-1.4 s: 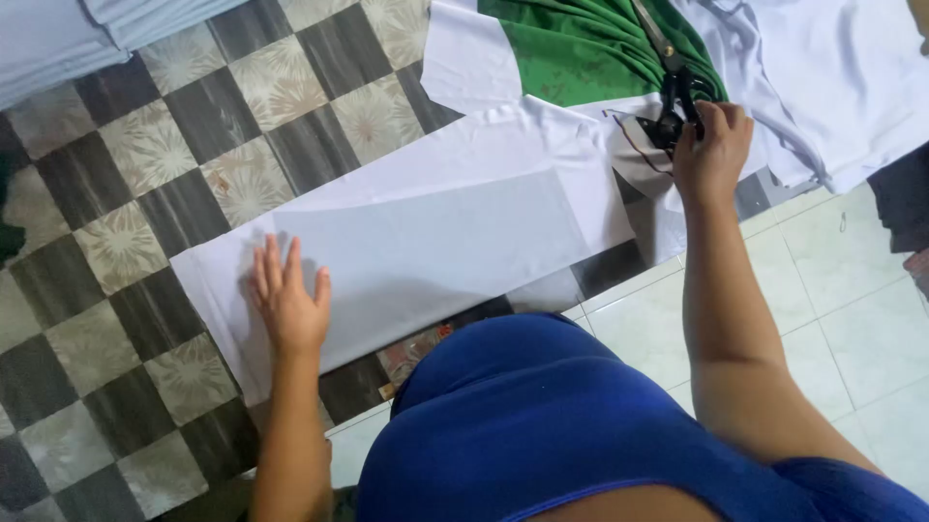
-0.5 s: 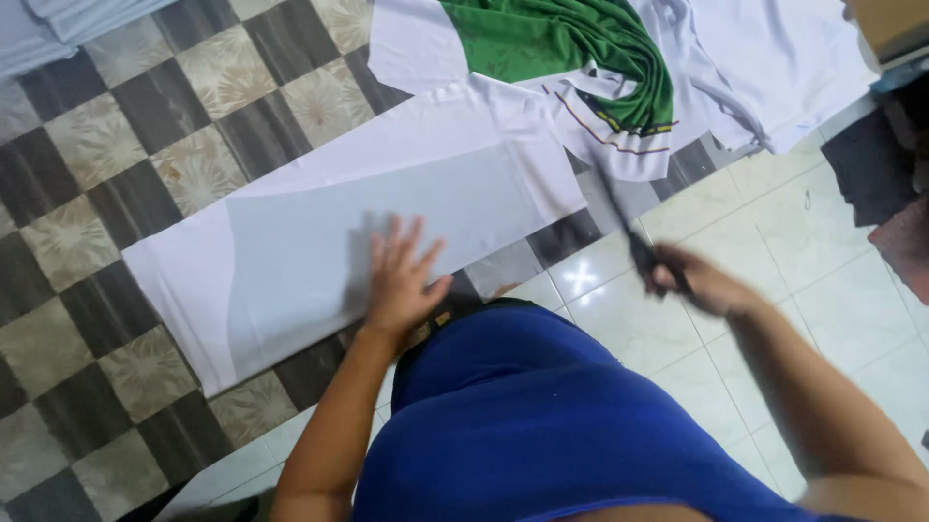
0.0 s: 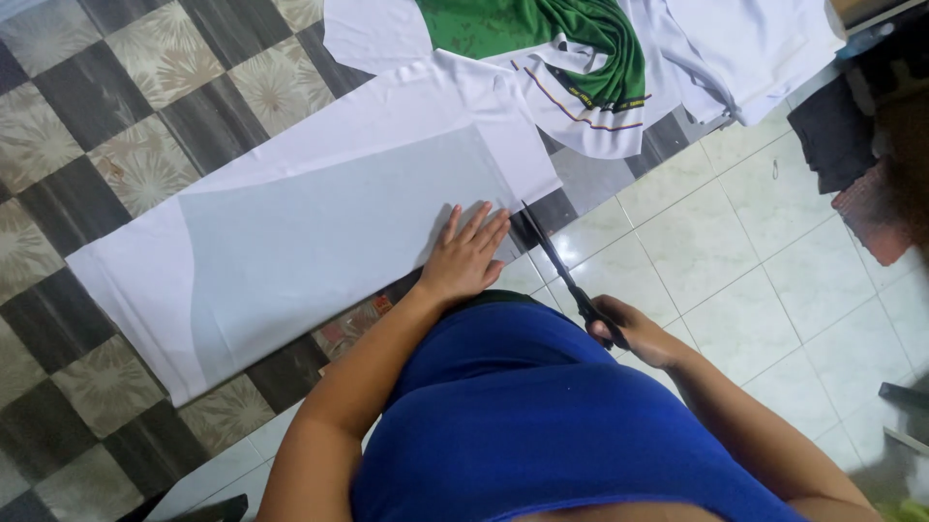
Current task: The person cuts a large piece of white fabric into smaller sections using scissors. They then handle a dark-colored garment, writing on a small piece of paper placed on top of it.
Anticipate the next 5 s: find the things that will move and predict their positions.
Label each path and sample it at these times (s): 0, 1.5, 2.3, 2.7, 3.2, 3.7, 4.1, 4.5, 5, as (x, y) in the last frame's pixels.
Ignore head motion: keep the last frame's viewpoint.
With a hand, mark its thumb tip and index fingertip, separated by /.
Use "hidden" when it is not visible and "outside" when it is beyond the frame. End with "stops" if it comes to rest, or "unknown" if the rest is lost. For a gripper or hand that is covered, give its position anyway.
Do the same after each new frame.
black-handled scissors: (566, 276) (545, 249) (534, 234) (522, 212) (550, 241) (526, 213) (517, 196) stops
right hand: (584, 323)/(579, 324) (563, 287)/(562, 293) (537, 272)/(545, 276) (537, 249)/(540, 260) (567, 286)/(569, 295) (544, 249)/(547, 258) (535, 226)/(538, 239) stops

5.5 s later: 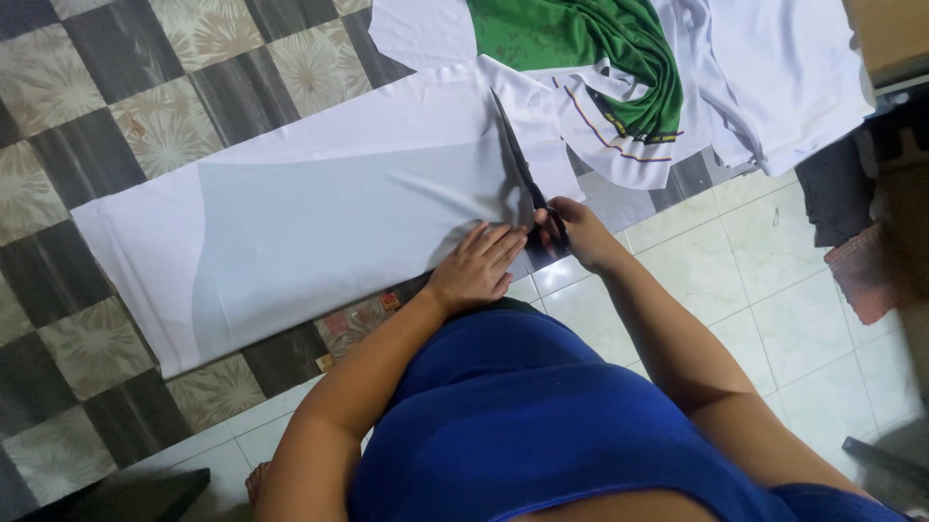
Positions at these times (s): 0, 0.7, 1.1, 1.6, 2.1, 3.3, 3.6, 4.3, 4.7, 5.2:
black-handled scissors: (525, 174) (515, 147) (516, 145) (525, 152) (613, 172) (570, 230) (480, 143) (490, 145) (410, 323) (282, 438)
white fabric with grey panel: (345, 222) (348, 223) (347, 221) (348, 223) (350, 223) (368, 210) (331, 220) (337, 220) (339, 224) (288, 256)
left hand: (511, 274)/(528, 237) (512, 274)/(527, 239) (512, 274)/(526, 239) (510, 274)/(527, 239) (553, 227)/(560, 197) (343, 123)/(323, 79) (224, 291)/(172, 272) (201, 330)/(156, 308) (191, 393)/(178, 373) (161, 397)/(160, 391)
right hand: (534, 211)/(537, 219) (518, 170)/(523, 182) (520, 179)/(531, 188) (540, 196)/(544, 198) (592, 229)/(608, 218) (566, 289)/(588, 264) (505, 215)/(525, 170) (512, 208)/(528, 176) (424, 383)/(435, 367) (293, 497)/(308, 482)

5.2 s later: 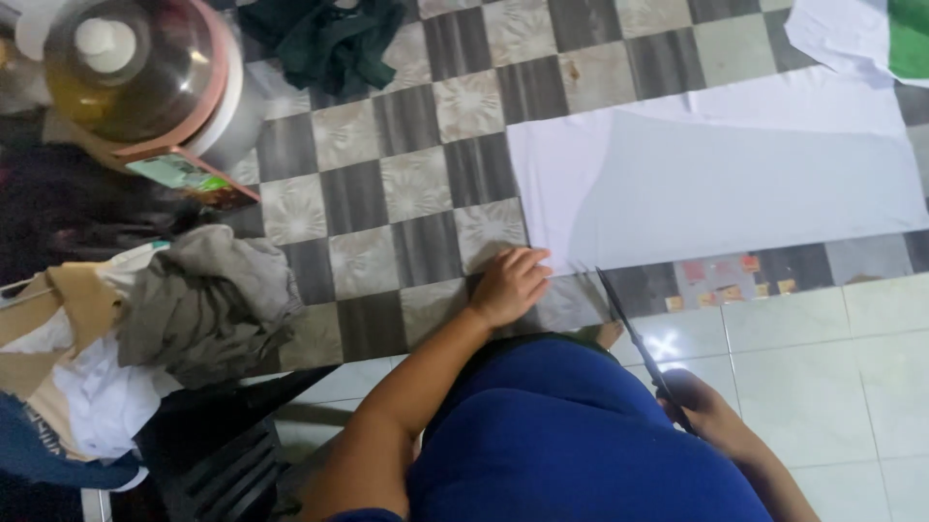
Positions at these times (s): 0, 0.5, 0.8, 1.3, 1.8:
black-handled scissors: (640, 348) (626, 349) (623, 359) (626, 358) (622, 373)
white fabric with grey panel: (726, 177) (698, 179) (700, 183) (700, 181) (713, 191)
right hand: (656, 402)/(654, 398) (633, 411)/(625, 399) (634, 425)/(625, 404) (639, 415)/(629, 407) (628, 424)/(623, 424)

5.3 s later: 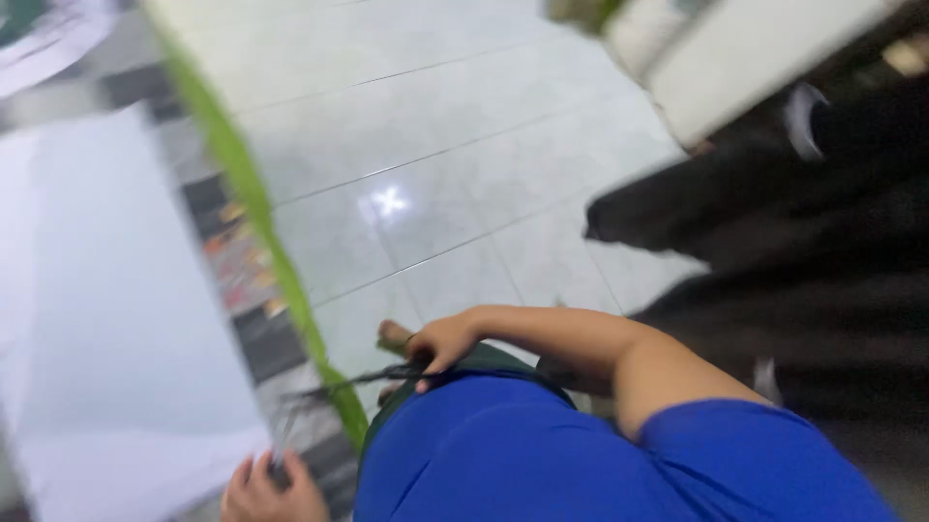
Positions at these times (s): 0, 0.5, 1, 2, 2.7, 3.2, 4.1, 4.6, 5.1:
black-handled scissors: (374, 377) (362, 385) (324, 401) (314, 405) (327, 403) (332, 402) (286, 425) stops
white fabric with grey panel: (116, 319) (116, 378) (105, 392) (106, 402) (111, 401) (116, 404) (113, 408) (105, 412) (111, 416)
left hand: (288, 451)/(271, 456) (276, 457)/(264, 460) (259, 463)/(258, 466) (257, 463)/(257, 466) (258, 463)/(258, 466) (259, 463)/(258, 467) (254, 467)/(254, 470) stops
right hand: (418, 392)/(413, 368) (396, 391)/(407, 379) (363, 403)/(377, 389) (354, 408)/(368, 394) (370, 408)/(380, 396) (377, 409)/(385, 396) (330, 434)/(344, 426) (340, 437)/(355, 428) (339, 445)/(349, 432)

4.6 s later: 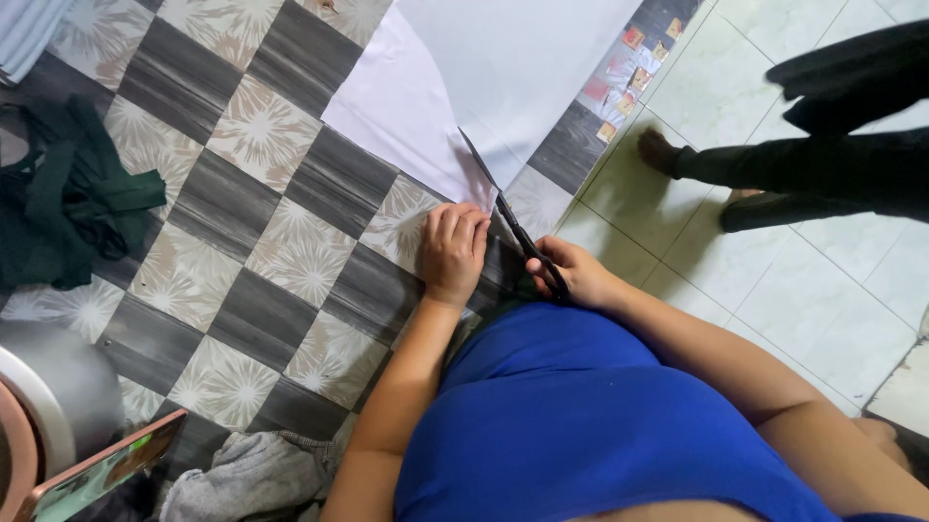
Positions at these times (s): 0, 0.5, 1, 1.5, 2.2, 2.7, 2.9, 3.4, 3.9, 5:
black-handled scissors: (508, 213) (505, 214) (491, 200) (483, 196) (486, 197) (486, 195) (484, 197) (485, 196) (469, 164) (470, 130)
white fabric with grey panel: (486, 65) (485, 73) (491, 68) (502, 44) (510, 37) (512, 44) (509, 47) (516, 39) (527, 23) (538, 10)
left hand: (489, 218)/(485, 217) (489, 217)/(483, 217) (485, 220)/(482, 217) (487, 223)/(482, 218) (438, 176)/(389, 131) stops
right hand: (526, 267)/(527, 271) (519, 270)/(523, 268) (505, 244)/(504, 249) (490, 244)/(491, 247) (492, 240)/(496, 249) (492, 239)/(496, 251) (492, 240)/(497, 251) (493, 237)/(496, 247) (475, 198)/(478, 216) (480, 165)/(493, 184)

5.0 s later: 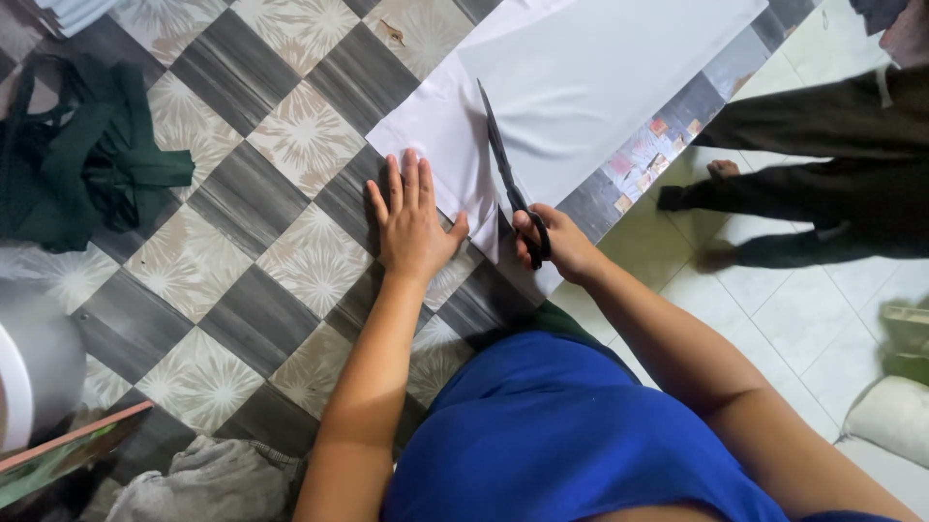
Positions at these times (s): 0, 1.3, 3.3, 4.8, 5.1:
black-handled scissors: (507, 177) (507, 141) (734, 114) (678, 136) (698, 101)
white fabric with grey panel: (588, 87) (604, 67) (664, 41) (459, 153) (450, 158)
wide curved white fabric offcut: (443, 145) (443, 144) outside hidden hidden
left hand: (462, 217)/(423, 161) (462, 219)/(423, 161) outside (409, 236)/(346, 195) (569, 192)/(547, 168)
right hand: (511, 211)/(516, 230) (517, 178)/(524, 191) (733, 167)/(722, 162) (720, 170)/(711, 170) (750, 120)/(750, 118)

